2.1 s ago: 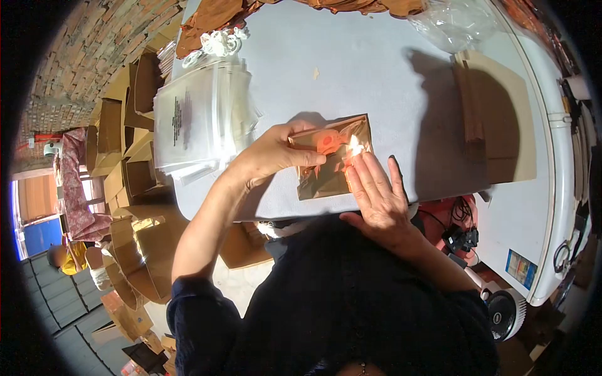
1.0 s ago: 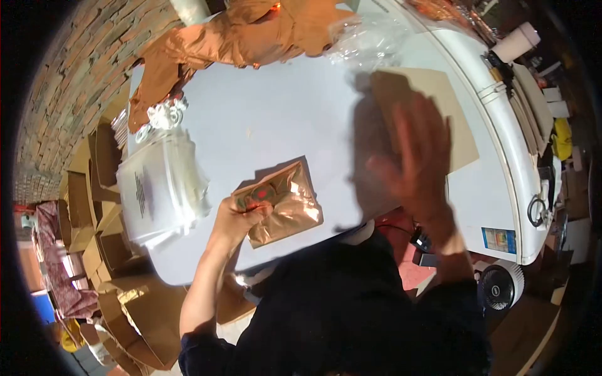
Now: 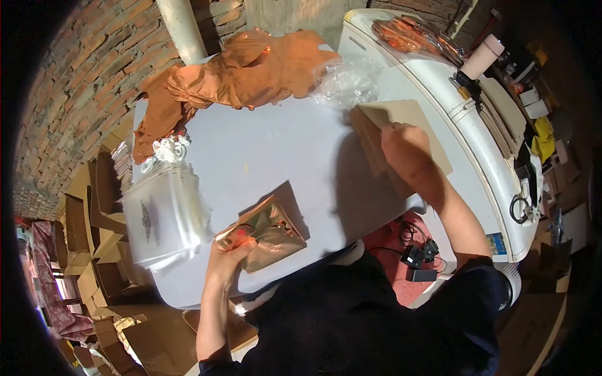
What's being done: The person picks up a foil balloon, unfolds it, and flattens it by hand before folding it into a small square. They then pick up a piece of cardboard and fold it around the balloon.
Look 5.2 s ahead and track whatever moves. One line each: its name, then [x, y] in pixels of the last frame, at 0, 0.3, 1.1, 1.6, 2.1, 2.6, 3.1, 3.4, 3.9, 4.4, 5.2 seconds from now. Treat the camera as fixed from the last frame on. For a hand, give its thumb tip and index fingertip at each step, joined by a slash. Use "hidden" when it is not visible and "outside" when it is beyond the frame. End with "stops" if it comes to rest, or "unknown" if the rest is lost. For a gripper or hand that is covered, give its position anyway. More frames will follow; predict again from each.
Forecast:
folded copper foil balloon: [264, 234] [253, 239] [181, 260] [186, 261] [190, 259] [231, 231] [259, 222] [258, 239] [247, 250] [240, 270] [240, 298]
tan cardboard sheet: [404, 139] [381, 148] [284, 221] [284, 221] [284, 221] [284, 221] [305, 226] [300, 222] [283, 218] [271, 218] [256, 255]
left hand: [253, 244]/[249, 234] [240, 249]/[235, 240] [174, 277]/[160, 261] [178, 277]/[169, 269] [181, 275]/[174, 270] [220, 247]/[218, 241] [247, 233]/[245, 231] [248, 252]/[246, 250] [241, 264]/[239, 258] [232, 285]/[231, 270] [236, 310]/[238, 293]
right hand: [384, 139]/[389, 138] [373, 158]/[374, 156] [298, 346]/[280, 344] outside outside [337, 269]/[342, 261] [334, 266]/[333, 269] [341, 259]/[338, 254] [345, 212]/[326, 213] [312, 204]/[309, 206] [320, 283]/[315, 290]

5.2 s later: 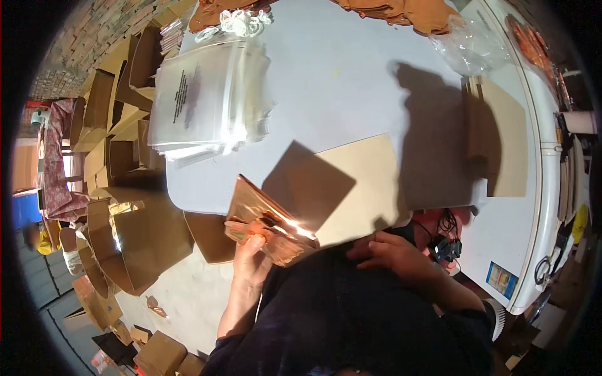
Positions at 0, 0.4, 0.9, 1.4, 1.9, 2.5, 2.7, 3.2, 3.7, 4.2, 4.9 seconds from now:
folded copper foil balloon: [269, 224] [300, 236] [306, 235] [270, 224] [266, 218] [262, 217] [255, 216] [251, 215] [245, 214] [246, 216] [231, 216]
tan cardboard sheet: [346, 190] [338, 193] [347, 190] [357, 146] [354, 146] [353, 148] [355, 149] [354, 153] [355, 151] [353, 153] [358, 142]
left hand: [259, 239]/[266, 216] [286, 250]/[291, 234] [293, 249]/[295, 230] [260, 239]/[264, 215] [254, 236]/[257, 211] [250, 235]/[251, 206] [243, 235]/[245, 206] [241, 232]/[244, 204] [237, 230]/[238, 203] [237, 232]/[241, 207] [221, 233]/[224, 207]
right hand: [371, 243]/[358, 246] [365, 195]/[365, 165] [354, 156]/[353, 145] [368, 114]/[366, 103] [360, 106]/[357, 96] [363, 107]/[359, 99] [367, 110]/[365, 100] [367, 115]/[365, 105] [358, 199]/[356, 128] [361, 199]/[358, 136] [377, 176]/[373, 163]

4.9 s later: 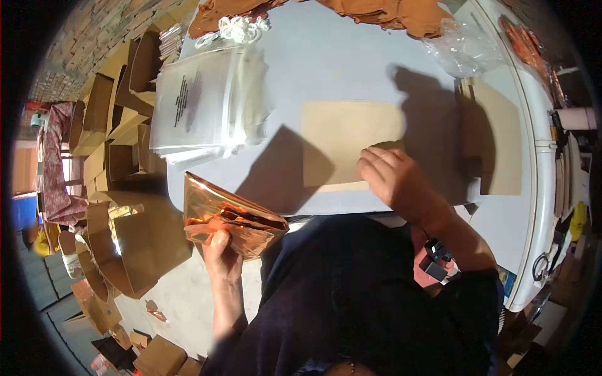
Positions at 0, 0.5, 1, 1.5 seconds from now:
folded copper foil balloon: [230, 217] [240, 195] [317, 137] [371, 139]
tan cardboard sheet: [353, 144] [510, 127] [504, 139] [504, 139]
left hand: [221, 233]/[224, 209] [225, 212]/[224, 186] [297, 151]/[290, 137] [356, 139]/[354, 130]
right hand: [372, 176]/[367, 164] [521, 175]/[523, 146] [415, 166]/[425, 128] [411, 139]/[406, 116]

